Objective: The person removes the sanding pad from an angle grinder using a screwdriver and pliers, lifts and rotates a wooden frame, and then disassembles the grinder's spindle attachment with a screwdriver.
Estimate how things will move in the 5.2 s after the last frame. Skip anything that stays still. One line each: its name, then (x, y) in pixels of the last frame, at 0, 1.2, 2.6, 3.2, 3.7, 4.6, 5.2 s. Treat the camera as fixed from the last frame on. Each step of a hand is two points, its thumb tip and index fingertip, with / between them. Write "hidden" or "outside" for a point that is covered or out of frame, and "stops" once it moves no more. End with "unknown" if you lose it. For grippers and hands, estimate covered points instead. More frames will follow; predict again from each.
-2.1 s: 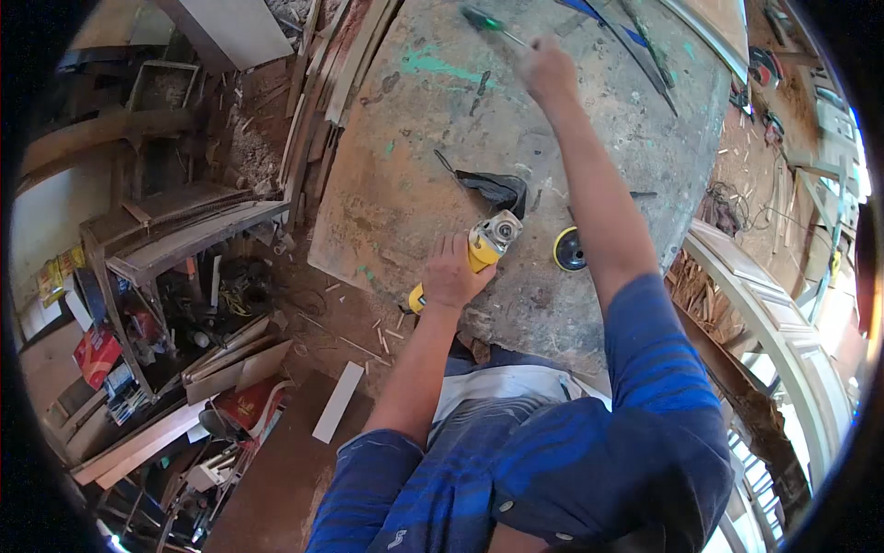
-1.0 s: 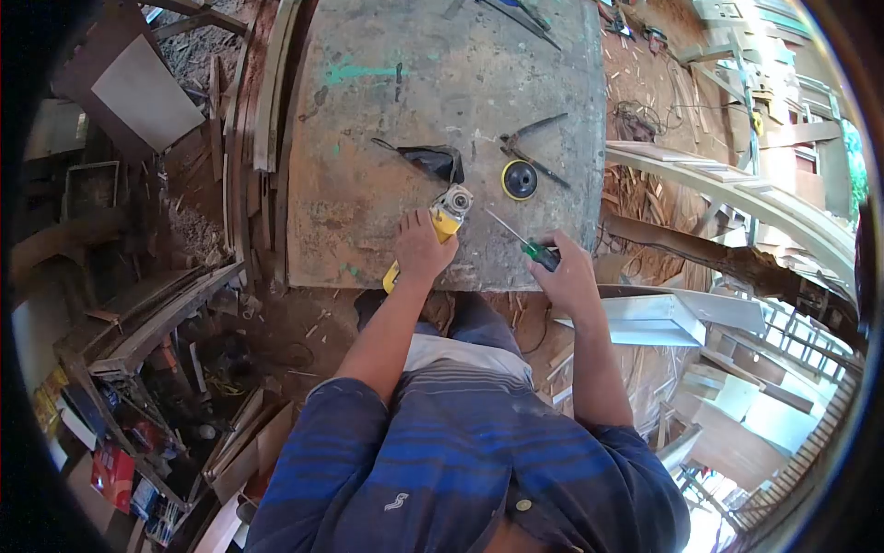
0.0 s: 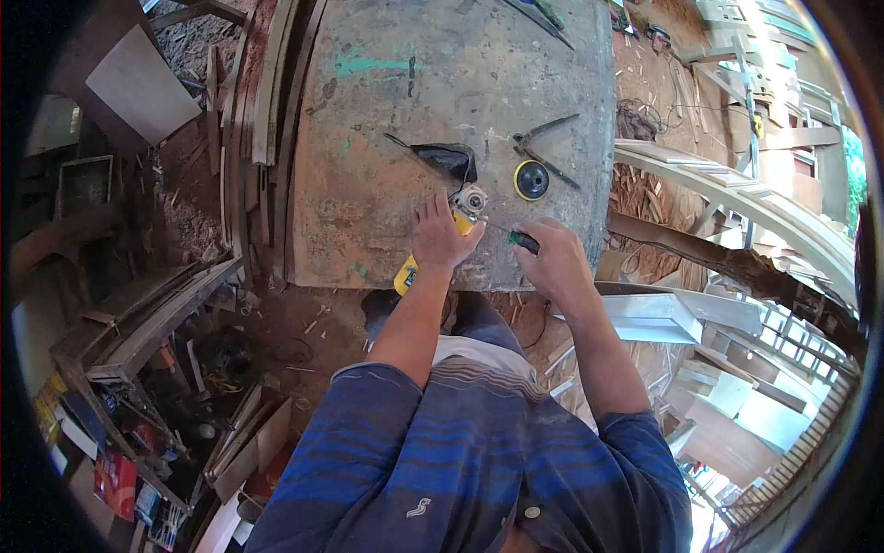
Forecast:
green-handled screwdriver: (512, 235) (499, 225) (503, 233) (490, 223) (487, 219) (497, 235) (501, 239)
yellow angle grinder: (442, 235) (444, 237) (438, 240) (435, 242) (436, 242) (436, 248) (436, 252)
left hand: (481, 222)/(440, 191) (480, 225)/(442, 191) (473, 226)/(440, 190) (470, 225)/(438, 187) (472, 227)/(438, 188) (481, 227)/(476, 202) (488, 230)/(489, 216)
right hand: (521, 250)/(522, 229) (500, 220)/(504, 217) (506, 234)/(507, 246) (489, 230)/(503, 235) (500, 237)/(508, 235) (507, 246)/(505, 215) (497, 252)/(511, 227)

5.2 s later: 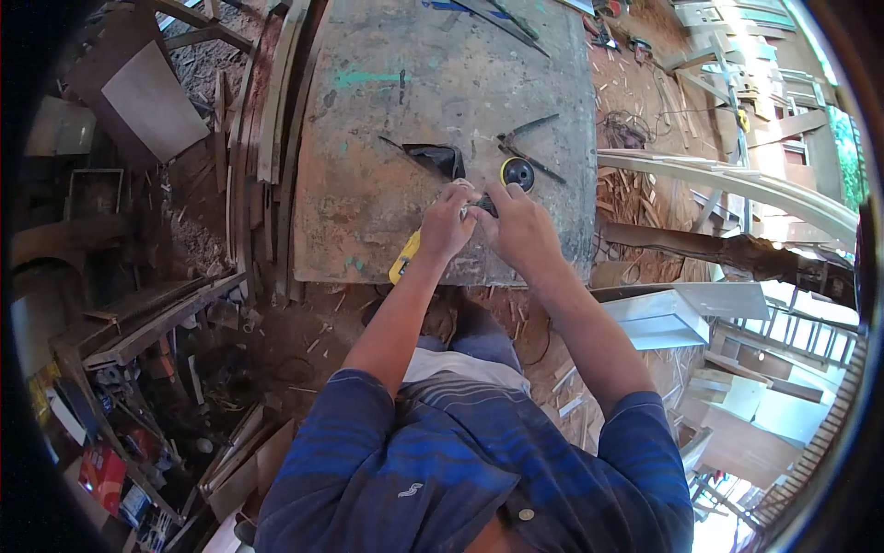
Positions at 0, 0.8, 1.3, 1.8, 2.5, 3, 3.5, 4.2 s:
green-handled screwdriver: (482, 203) (496, 204) (502, 206) (501, 206) (499, 206) (497, 202) (512, 192) (493, 188)
yellow angle grinder: (427, 234) (441, 244) (451, 247) (458, 248) (447, 241) (456, 245) (448, 240) (439, 229)
left hand: (474, 211)/(474, 197) (475, 211)/(479, 197) (476, 207)/(478, 197) (480, 205)/(477, 196) (466, 204)/(463, 188) (489, 206)/(482, 191) (469, 219)/(463, 199) (459, 202)/(451, 193)
right hand: (480, 216)/(491, 192) (488, 216)/(498, 191) (497, 225)/(503, 199) (499, 219)/(502, 199) (493, 223)/(502, 202) (494, 220)/(503, 197) (510, 204)/(513, 189) (496, 196)/(495, 180)

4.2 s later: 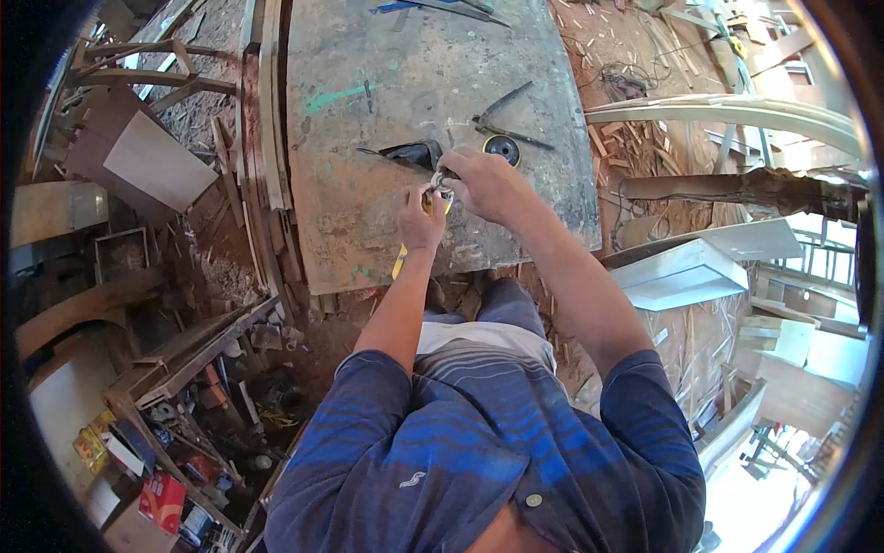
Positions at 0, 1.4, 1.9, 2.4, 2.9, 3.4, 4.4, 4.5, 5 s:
green-handled screwdriver: (449, 176) (432, 180) (426, 189) (447, 191) (431, 184) (435, 184) (442, 185) (449, 185) hidden
yellow angle grinder: (424, 224) (412, 229) (406, 230) (407, 232) (409, 228) stops
left hand: (437, 194)/(429, 187) (435, 197)/(415, 180) (432, 197)/(388, 177) (430, 198)/(423, 184) (432, 198)/(427, 179) (432, 198)/(427, 179) (431, 194)/(407, 179) (435, 194)/(401, 179) (442, 196)/(397, 176)
right hand: (453, 182)/(449, 168) (428, 193)/(442, 190) (434, 197)/(445, 192) (445, 202)/(470, 200) (442, 191)/(448, 186) (438, 196)/(446, 190) (446, 196)/(459, 196) (446, 198)/(460, 198) (434, 200)/(450, 196)

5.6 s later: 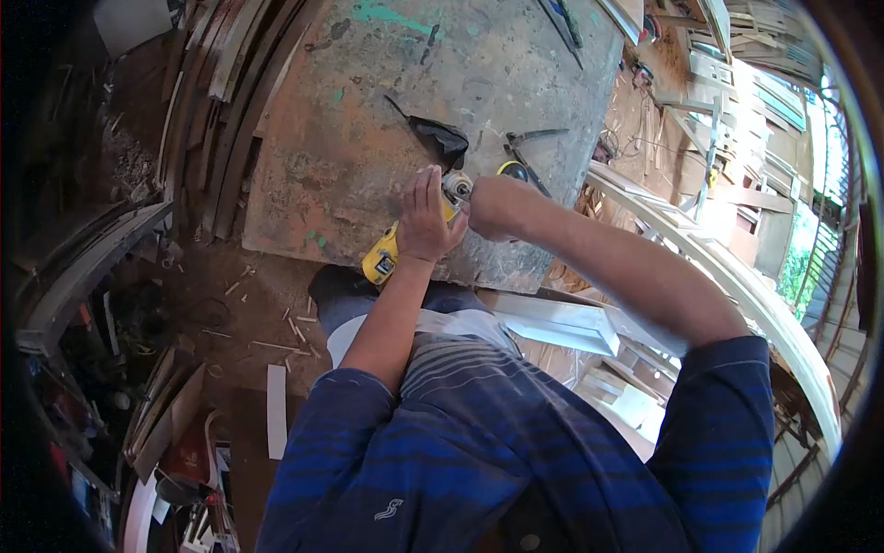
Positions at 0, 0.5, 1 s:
left hand: (464, 210)/(435, 166) (460, 210)/(440, 171) (455, 203)/(456, 188)
right hand: (479, 220)/(486, 219) (474, 225)/(481, 220) (489, 208)/(511, 205)

